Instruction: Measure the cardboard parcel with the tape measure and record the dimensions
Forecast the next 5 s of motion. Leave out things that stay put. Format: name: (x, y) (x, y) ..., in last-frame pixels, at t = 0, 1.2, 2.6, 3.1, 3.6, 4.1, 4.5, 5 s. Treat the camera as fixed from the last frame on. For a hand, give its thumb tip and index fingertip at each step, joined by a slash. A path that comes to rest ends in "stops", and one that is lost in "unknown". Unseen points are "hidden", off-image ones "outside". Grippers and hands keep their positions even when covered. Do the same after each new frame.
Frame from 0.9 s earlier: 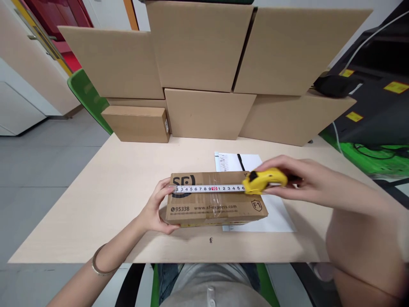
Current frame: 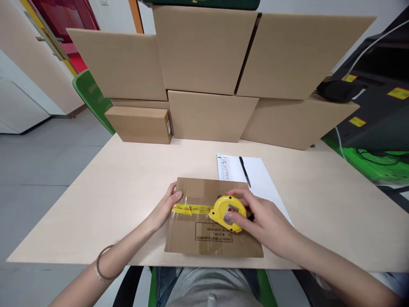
cardboard parcel with yellow tape: (213, 218) (226, 228) hidden (223, 221) (219, 220) (216, 214) (213, 210) (214, 211)
yellow tape measure: (228, 213) (233, 230) (233, 230) (233, 230) (233, 230) (233, 230) (214, 191) (212, 196)
black pen: (245, 171) (248, 165) (253, 175) (253, 176) (241, 166) stops
left hand: (179, 191)/(185, 186) (190, 201)/(193, 195) unknown
right hand: (227, 210)/(226, 199) (232, 173)/(233, 177) (228, 181)/(227, 181) (227, 182)/(226, 181) (237, 176)/(248, 185) (234, 188)/(232, 180) (210, 200)/(212, 181) (211, 205)/(206, 190)

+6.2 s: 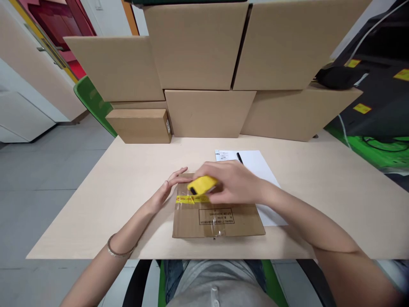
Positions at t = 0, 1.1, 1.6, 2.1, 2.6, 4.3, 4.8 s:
cardboard parcel with yellow tape: (217, 209) (217, 209) (215, 204) (217, 213) (220, 187) (215, 198) (217, 215)
yellow tape measure: (203, 185) (230, 159) (254, 236) (287, 201) (317, 167) (189, 171) (232, 206)
left hand: (169, 181)/(191, 179) (242, 279)/(250, 237) (227, 273)/(229, 228) (176, 188)/(184, 174) (187, 212)/(174, 173) (185, 218)/(169, 171) (183, 189)/(188, 183)
right hand: (212, 195)/(196, 184) (232, 162)/(222, 159) (267, 241)/(252, 239) (281, 209)/(273, 195) (300, 176)/(305, 155) (192, 179)/(191, 164) (226, 205)/(225, 192)

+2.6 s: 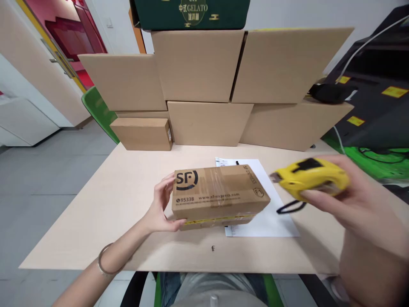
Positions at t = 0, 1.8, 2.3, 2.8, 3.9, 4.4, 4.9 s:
cardboard parcel with yellow tape: (219, 195) (214, 207) (216, 225) (217, 224) (220, 232) stops
yellow tape measure: (311, 178) (188, 180) (230, 215) (231, 221) stops
black pen: (238, 163) (238, 163) (238, 163) (241, 170) (258, 178) (253, 177) (252, 175)
left hand: (186, 221)/(173, 181) (183, 227)/(169, 179) (182, 197)/(188, 191) (181, 197)/(188, 187) (184, 206)/(188, 199) stops
right hand: (295, 187)/(300, 167) (191, 188)/(191, 173) (225, 214)/(224, 201) (242, 176)/(250, 185) (231, 179)/(230, 179) (229, 184)/(227, 182) (229, 184)/(228, 183)

